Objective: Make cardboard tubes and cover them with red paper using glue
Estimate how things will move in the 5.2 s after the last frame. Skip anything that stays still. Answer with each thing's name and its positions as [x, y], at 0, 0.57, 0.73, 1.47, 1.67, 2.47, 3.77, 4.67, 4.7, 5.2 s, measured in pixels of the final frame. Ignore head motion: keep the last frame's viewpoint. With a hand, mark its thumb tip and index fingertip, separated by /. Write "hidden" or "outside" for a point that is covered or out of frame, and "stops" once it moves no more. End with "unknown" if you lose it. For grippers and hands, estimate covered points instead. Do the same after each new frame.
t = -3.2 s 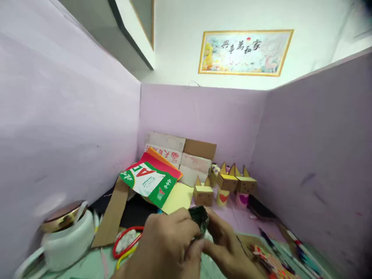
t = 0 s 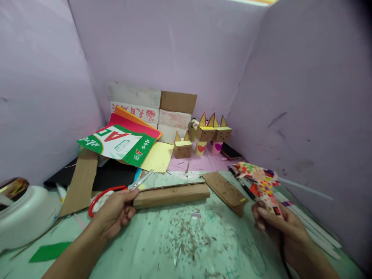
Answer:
brown cardboard tube: [170, 195] [168, 195] [169, 195] [174, 207] [171, 209] [173, 210] [180, 206] [184, 205] stops
floral patterned hot glue gun: [260, 183] [210, 214] [210, 213] [197, 209] [196, 207] [195, 198] [219, 196] [231, 197] [232, 197] [243, 197]
left hand: [140, 187]/[135, 195] [141, 190]/[135, 198] [144, 190]/[136, 199] [162, 214]/[158, 211] [161, 212]/[159, 211] [161, 211]/[155, 210] [162, 209]/[155, 208] stops
right hand: [253, 205]/[255, 207] [222, 239]/[203, 229] [216, 240]/[200, 220] [192, 231]/[189, 231] [188, 225]/[182, 219] [189, 217]/[185, 211] [217, 211]/[212, 205] [227, 211]/[227, 208] [228, 211]/[227, 207] [238, 210]/[236, 202]

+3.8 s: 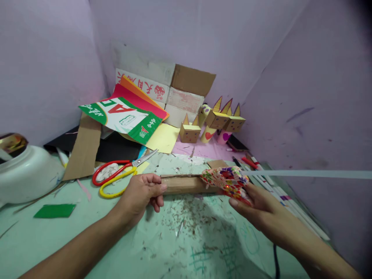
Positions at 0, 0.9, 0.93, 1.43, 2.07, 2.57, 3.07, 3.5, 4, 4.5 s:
brown cardboard tube: [189, 185] [192, 185] [192, 185] [192, 184] [195, 184] [195, 184] [196, 184] [179, 181] [181, 179] [188, 180]
floral patterned hot glue gun: [228, 181] [240, 184] [240, 184] [251, 185] [259, 186] [262, 187] [267, 186] [221, 162] [217, 165] [217, 165]
left hand: [170, 186]/[162, 184] [169, 185]/[161, 183] [170, 185]/[160, 183] [171, 186]/[160, 183] [171, 185]/[160, 181] [172, 185]/[160, 181] [172, 185]/[160, 182] [153, 176]/[143, 180] unknown
right hand: [228, 194]/[221, 189] [237, 195]/[235, 193] [238, 195]/[235, 192] [247, 197]/[243, 188] [254, 199]/[256, 197] [258, 198]/[265, 201] [262, 197]/[271, 202] [224, 164]/[223, 168] [213, 187]/[213, 165] [216, 185]/[213, 173]

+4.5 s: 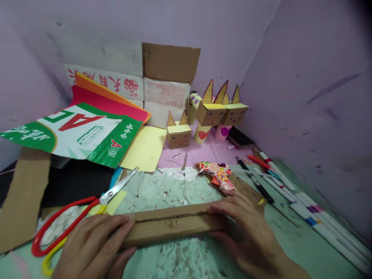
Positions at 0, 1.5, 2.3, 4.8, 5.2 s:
brown cardboard tube: [176, 222] [170, 239] [168, 240] [171, 244] [169, 250]
right hand: [218, 222]/[211, 210] [195, 249]/[184, 236] [254, 224]/[247, 205] [217, 237]/[223, 219] [234, 248]/[238, 210]

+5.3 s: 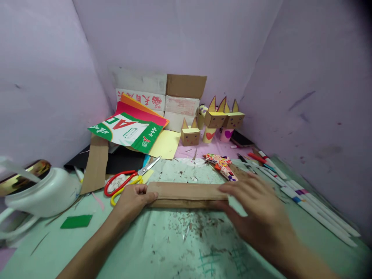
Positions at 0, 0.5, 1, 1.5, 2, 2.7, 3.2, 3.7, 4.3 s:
brown cardboard tube: [187, 195] [185, 196] [186, 196] [185, 195] [191, 197] [185, 196] [178, 196] [193, 160] [194, 163]
left hand: [159, 194]/[151, 200] [153, 190]/[153, 186] [174, 215]/[180, 208] [180, 218]/[182, 212] [173, 211]/[180, 207] [188, 224]/[189, 213] [125, 177]/[133, 171] [178, 183]/[171, 153] [194, 192]/[191, 181]
right hand: [220, 201]/[218, 194] [195, 205]/[190, 203] [202, 213]/[191, 206] [199, 218]/[193, 211] [240, 185]/[221, 182] [224, 208]/[215, 209] [190, 214]/[185, 182] [196, 169]/[185, 153] [197, 170]/[190, 160]

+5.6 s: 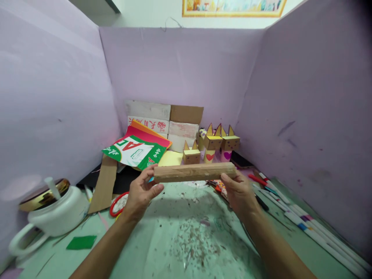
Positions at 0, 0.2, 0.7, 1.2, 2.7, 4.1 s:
brown cardboard tube: [195, 172] [185, 177] [187, 183] [188, 188] [186, 220] [184, 219]
left hand: [164, 184]/[158, 173] [164, 184]/[160, 170] [164, 187]/[158, 178] [172, 194]/[168, 185] unknown
right hand: [220, 174]/[217, 168] [211, 182]/[208, 175] [204, 184]/[207, 181] [208, 183]/[207, 173] [196, 235]/[194, 220] [218, 245]/[197, 220]

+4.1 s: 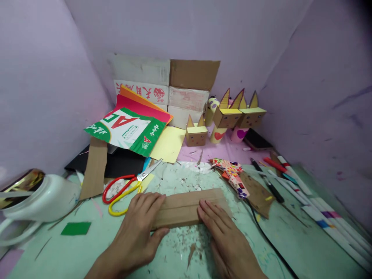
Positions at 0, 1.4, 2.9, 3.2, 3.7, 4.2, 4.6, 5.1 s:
brown cardboard tube: [183, 209] [188, 217] [200, 181] [202, 193] [196, 196] [192, 203] [200, 212] [194, 228]
left hand: [162, 224]/[167, 198] [159, 221]/[166, 210] [198, 218]/[197, 198] [202, 215]/[193, 214] [200, 219]/[200, 203] [209, 225]/[203, 227] [207, 240]/[194, 247] [162, 190]/[157, 195]
right hand: [219, 238]/[197, 210] [222, 224]/[214, 215] [200, 205]/[197, 180] [192, 196]/[195, 187] [216, 175]/[186, 181] [202, 182]/[186, 185] [208, 194]/[187, 186] [188, 227]/[173, 194]

